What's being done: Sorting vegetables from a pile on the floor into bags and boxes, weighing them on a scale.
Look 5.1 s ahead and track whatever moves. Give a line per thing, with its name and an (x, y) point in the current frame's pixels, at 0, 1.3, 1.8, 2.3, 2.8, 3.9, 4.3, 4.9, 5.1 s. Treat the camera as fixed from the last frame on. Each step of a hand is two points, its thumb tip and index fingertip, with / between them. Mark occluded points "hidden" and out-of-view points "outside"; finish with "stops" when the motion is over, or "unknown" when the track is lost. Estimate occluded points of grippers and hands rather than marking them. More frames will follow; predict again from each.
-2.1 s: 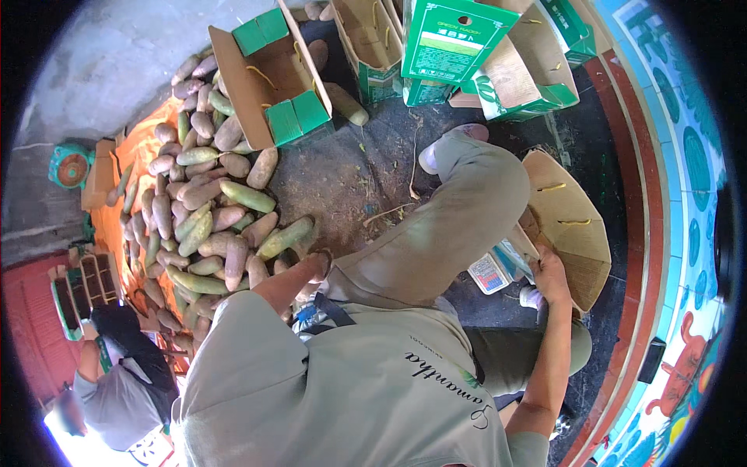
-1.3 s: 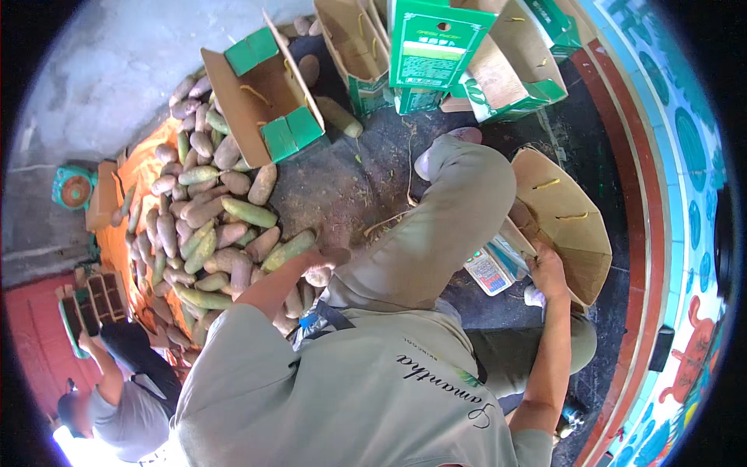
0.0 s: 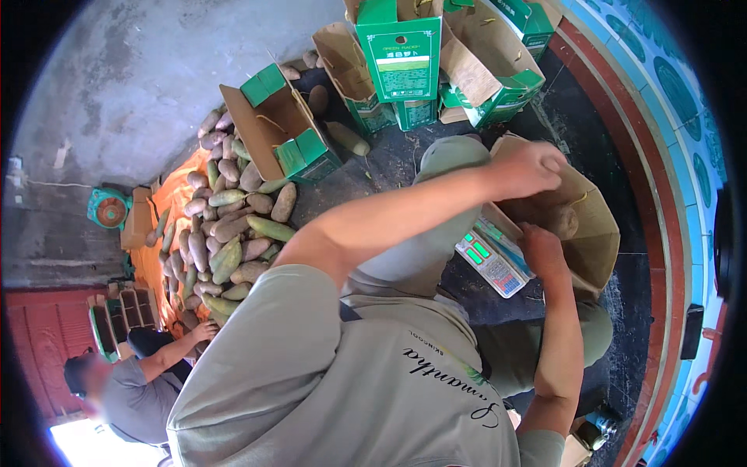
long brown radish: hidden (313, 304) (314, 304) (324, 229) (471, 97) (519, 203) stops
left hand: (555, 182)/(560, 163) (300, 294)/(291, 284) (309, 314)/(310, 303) (332, 234)/(323, 212) (476, 106)/(450, 69) (318, 210)/(315, 209) (303, 293)/(293, 278) (301, 292)/(298, 291) (312, 285)/(305, 283)

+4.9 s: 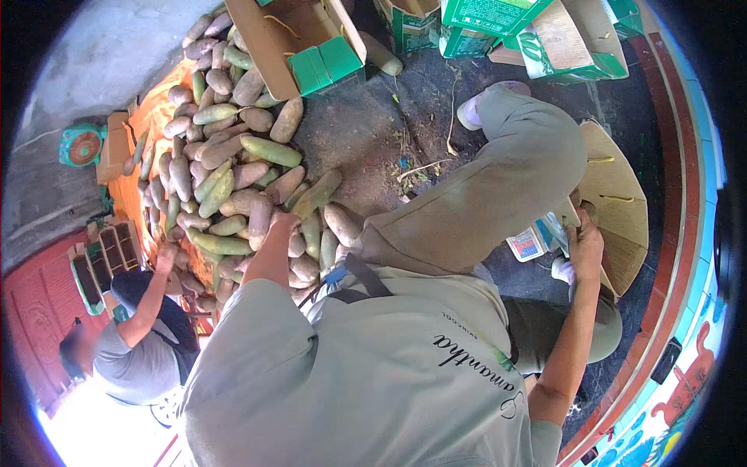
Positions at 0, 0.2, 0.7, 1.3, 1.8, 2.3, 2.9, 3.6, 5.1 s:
long yellow-green radish: (316, 195) (323, 197) (322, 193) (329, 180) (402, 73) (618, 170) (578, 194) stops
left hand: (300, 221)/(297, 219) (313, 213)/(305, 210) (324, 230)/(311, 219) (346, 187)/(345, 191) (377, 98)/(382, 104) (635, 170)/(620, 167) (398, 95)/(394, 91) (333, 226)/(337, 203) (341, 235)/(338, 220)

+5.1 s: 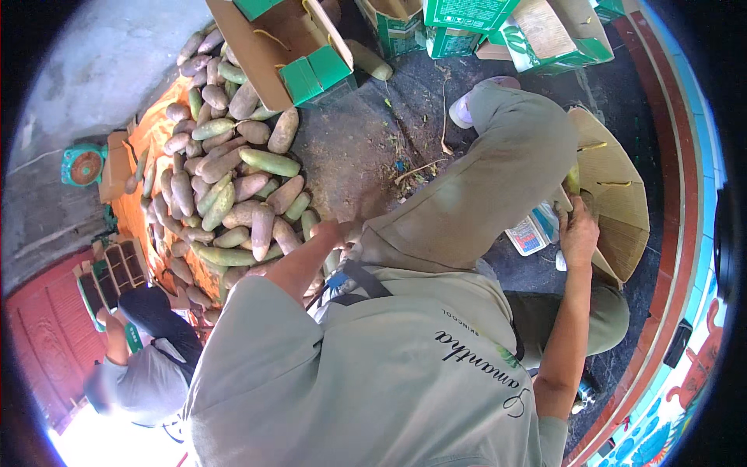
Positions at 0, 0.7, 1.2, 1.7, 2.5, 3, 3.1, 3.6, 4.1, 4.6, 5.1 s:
pinkish-brown radish: (350, 231) (429, 39) (552, 155) stops
green radish with thin root: hidden hidden hidden hidden hidden hidden hidden hidden (333, 263) (340, 146) (550, 80)
left hand: (340, 243)/(336, 228) (453, 85)/(419, 55) (594, 144)/(600, 112) (355, 151)/(348, 144) (333, 271)/(338, 250) (337, 257)/(342, 243) (338, 258)/(342, 243) (343, 264)/(344, 250) (336, 258)/(328, 246) (346, 154)/(328, 138) (594, 89)/(570, 74)
right hand: (564, 212)/(573, 198) (554, 204)/(557, 200) (554, 204)/(557, 200) (558, 209)/(562, 197) (562, 206)/(574, 197) (565, 210)/(577, 201) (565, 212)/(577, 201) (566, 211)/(577, 201) (564, 209)/(575, 203) (555, 208)/(565, 205) (549, 201)/(555, 202)

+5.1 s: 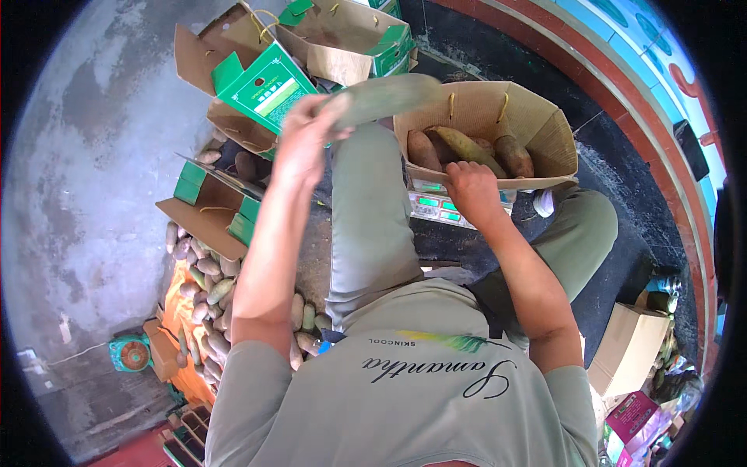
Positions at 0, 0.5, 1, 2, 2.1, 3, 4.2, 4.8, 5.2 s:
green radish with thin root: (383, 99) (487, 138) stops
thick tan radish: hidden hidden hidden hidden hidden (272, 173) (456, 159) stops
left hand: (347, 100)/(344, 102) (311, 167)/(306, 159) (372, 292)/(373, 278) (393, 293)/(389, 283) (394, 294)/(389, 283) (278, 194)/(251, 184) (300, 238)/(297, 235) (264, 211)/(262, 204) (269, 228)/(267, 222)
right hand: (454, 183)/(458, 180) (456, 183)/(459, 179) (461, 186)/(467, 177) (467, 185)/(467, 169) (467, 185)/(467, 169) (454, 184)/(459, 180) (455, 185)/(460, 178) (506, 148)/(512, 140) (571, 117)/(572, 114)

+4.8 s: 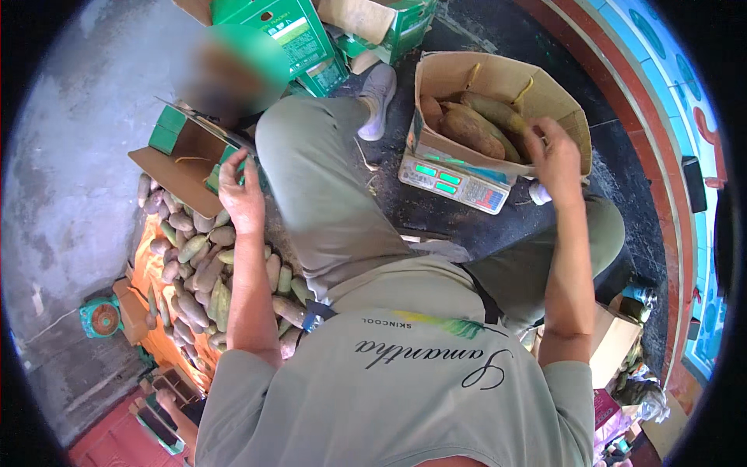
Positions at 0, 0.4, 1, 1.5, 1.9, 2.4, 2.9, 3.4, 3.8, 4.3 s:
left hand: (251, 163)/(248, 155) (254, 182)/(252, 175) (287, 219)/(285, 218) (297, 266)/(295, 266) (301, 272)/(298, 270) (306, 283)/(298, 274) (316, 269)/(313, 265) (283, 163)/(285, 156) (343, 102)/(343, 84) (402, 103)/(403, 80)
right hand: (530, 133)/(536, 126) (595, 120)/(596, 117) (578, 121)/(582, 120) (570, 120)/(573, 120) (564, 127)/(569, 127) (543, 139)/(548, 138) (540, 154)/(545, 153) (573, 130)/(579, 127) (555, 141)/(558, 137) (532, 139)/(533, 137)

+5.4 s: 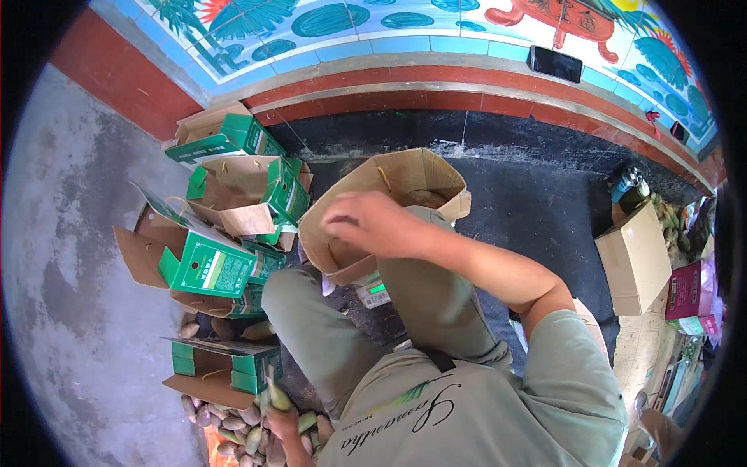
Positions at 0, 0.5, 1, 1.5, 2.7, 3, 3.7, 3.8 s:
open cardboard carton with yellow handles: (383, 208) (363, 217) (365, 215) (375, 210) (581, 246) (553, 251) hidden hidden
left hand: (288, 413)/(269, 411) (263, 395)/(251, 390) (326, 286)/(321, 266) (344, 275)/(346, 269) (362, 195)/(359, 191) (324, 203)/(321, 199) (325, 229)/(324, 224) (325, 225)/(326, 221)
right hand: (325, 235)/(319, 229) (396, 167)/(397, 163) (399, 161)/(397, 160) (414, 169)/(414, 168) (595, 200)/(597, 199) (499, 144)/(500, 141) (190, 220)/(197, 201) (189, 216)/(199, 201)

